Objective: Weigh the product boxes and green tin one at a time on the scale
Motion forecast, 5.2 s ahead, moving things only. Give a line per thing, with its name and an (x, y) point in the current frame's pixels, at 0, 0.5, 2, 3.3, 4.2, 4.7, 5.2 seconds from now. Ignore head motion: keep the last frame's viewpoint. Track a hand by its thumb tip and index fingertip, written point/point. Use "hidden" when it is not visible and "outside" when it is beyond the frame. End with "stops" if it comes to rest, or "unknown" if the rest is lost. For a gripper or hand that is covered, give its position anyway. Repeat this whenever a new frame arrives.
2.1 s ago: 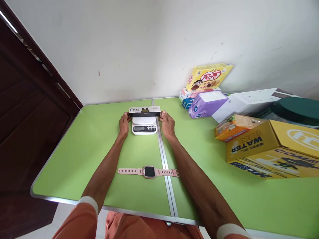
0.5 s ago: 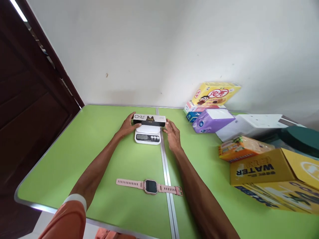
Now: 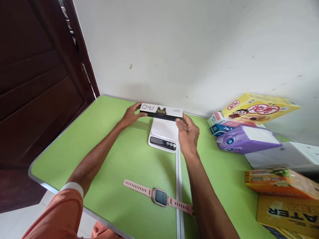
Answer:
long black and white box: (161, 112) (113, 117) (115, 99) stops
yellow COME ON box: (289, 218) (289, 218) (289, 218) (301, 214) (172, 114) stops
left hand: (148, 115)/(146, 106) (105, 120)/(103, 112) (176, 119)/(175, 114) outside/(270, 180) (175, 127)/(168, 114) (153, 122)/(146, 110) (149, 120)/(144, 111)
right hand: (174, 119)/(175, 113) (117, 121)/(122, 113) (192, 168)/(187, 159) (297, 230)/(274, 215) (174, 119)/(171, 117) (189, 131)/(182, 123) (194, 132)/(181, 126)

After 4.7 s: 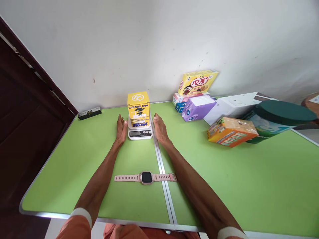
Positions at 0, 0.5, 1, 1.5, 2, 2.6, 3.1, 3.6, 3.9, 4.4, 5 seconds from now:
yellow COME ON box: (139, 110) (139, 110) (139, 110) (139, 110) (132, 110) (123, 110) (87, 128) (80, 124) (81, 118) (82, 113) (82, 113)
left hand: (126, 120)/(121, 113) (122, 120)/(120, 114) (130, 122)/(122, 115) (142, 127)/(126, 113) unknown
right hand: (154, 117)/(152, 113) (158, 117)/(152, 116) (157, 117)/(150, 119) (157, 117)/(150, 115) (153, 115)/(147, 112) (130, 118)/(130, 115) (97, 133)/(96, 129) (91, 134)/(90, 127) (96, 136)/(94, 130) (99, 140)/(96, 136) (177, 146)/(171, 141)

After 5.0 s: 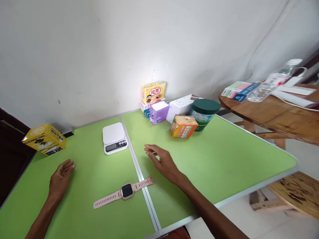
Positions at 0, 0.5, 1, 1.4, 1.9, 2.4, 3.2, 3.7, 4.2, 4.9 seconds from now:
small orange box: (184, 127) (184, 127) (184, 127) (169, 133) (112, 125) stops
left hand: (76, 164)/(72, 160) (171, 138)/(165, 127) (184, 136)/(178, 126) (166, 144)/(161, 132) (112, 132)/(109, 124) (113, 133)/(110, 126) (95, 137)/(99, 134) (96, 136)/(101, 134) (98, 136)/(103, 136) (100, 136)/(105, 138)
right hand: (148, 151)/(143, 147) (191, 136)/(195, 131) (183, 133)/(186, 129) (168, 140)/(170, 138) (114, 130)/(116, 125) (114, 132)/(116, 128) (130, 127)/(127, 128) (130, 126)/(128, 132) (129, 127)/(129, 132) (127, 128)/(127, 130)

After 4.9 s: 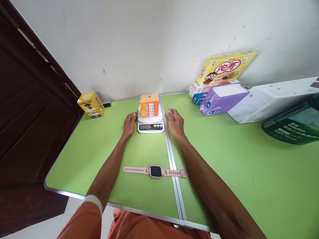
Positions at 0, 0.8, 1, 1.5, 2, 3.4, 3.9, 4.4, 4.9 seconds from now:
small orange box: (150, 106) (150, 106) (150, 106) (148, 107) (113, 113) (109, 102) stops
green round tin: (295, 122) (295, 122) (295, 122) (295, 122) (295, 122) (295, 122) (295, 122) (295, 122) outside
left hand: (134, 112)/(138, 116) (136, 113)/(138, 116) (142, 114)/(134, 107) (150, 112)/(142, 101) (117, 117)/(109, 110) (112, 113)/(110, 112) (138, 142)/(140, 137) (197, 144)/(199, 143) (208, 136)/(209, 135)
right hand: (168, 110)/(165, 112) (165, 112)/(165, 111) (163, 111)/(164, 107) (152, 109)/(151, 106) (116, 114)/(116, 112) (110, 112)/(106, 114) (136, 142)/(132, 139) (231, 138)/(233, 131) (275, 119)/outside

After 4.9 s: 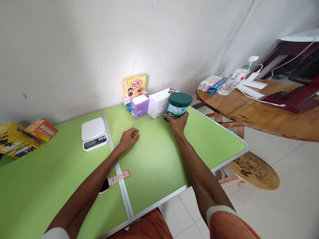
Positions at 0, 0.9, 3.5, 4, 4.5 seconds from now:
green round tin: (177, 107) (140, 121) (86, 121) stops
left hand: (138, 135)/(139, 134) (146, 134)/(134, 120) (73, 135)/(78, 129) unknown
right hand: (165, 114)/(181, 109) (135, 134)/(143, 127) unknown

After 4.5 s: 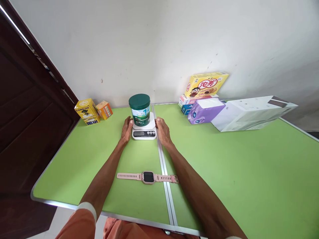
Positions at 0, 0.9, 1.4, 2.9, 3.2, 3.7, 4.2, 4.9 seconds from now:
green round tin: (141, 110) (142, 111) (107, 120) (91, 120) stops
purple and white pack: (206, 111) (206, 111) (206, 111) (206, 111) (206, 111) (210, 107) (198, 118) (145, 110)
left hand: (131, 120)/(131, 116) (148, 120)/(136, 109) (115, 128)/(103, 118) (109, 135)/(101, 133) (168, 138)/(164, 140) (211, 121)/(195, 102) (194, 127)/(187, 113) (145, 115)/(141, 106)
right hand: (158, 118)/(153, 119) (144, 111)/(143, 110) unknown

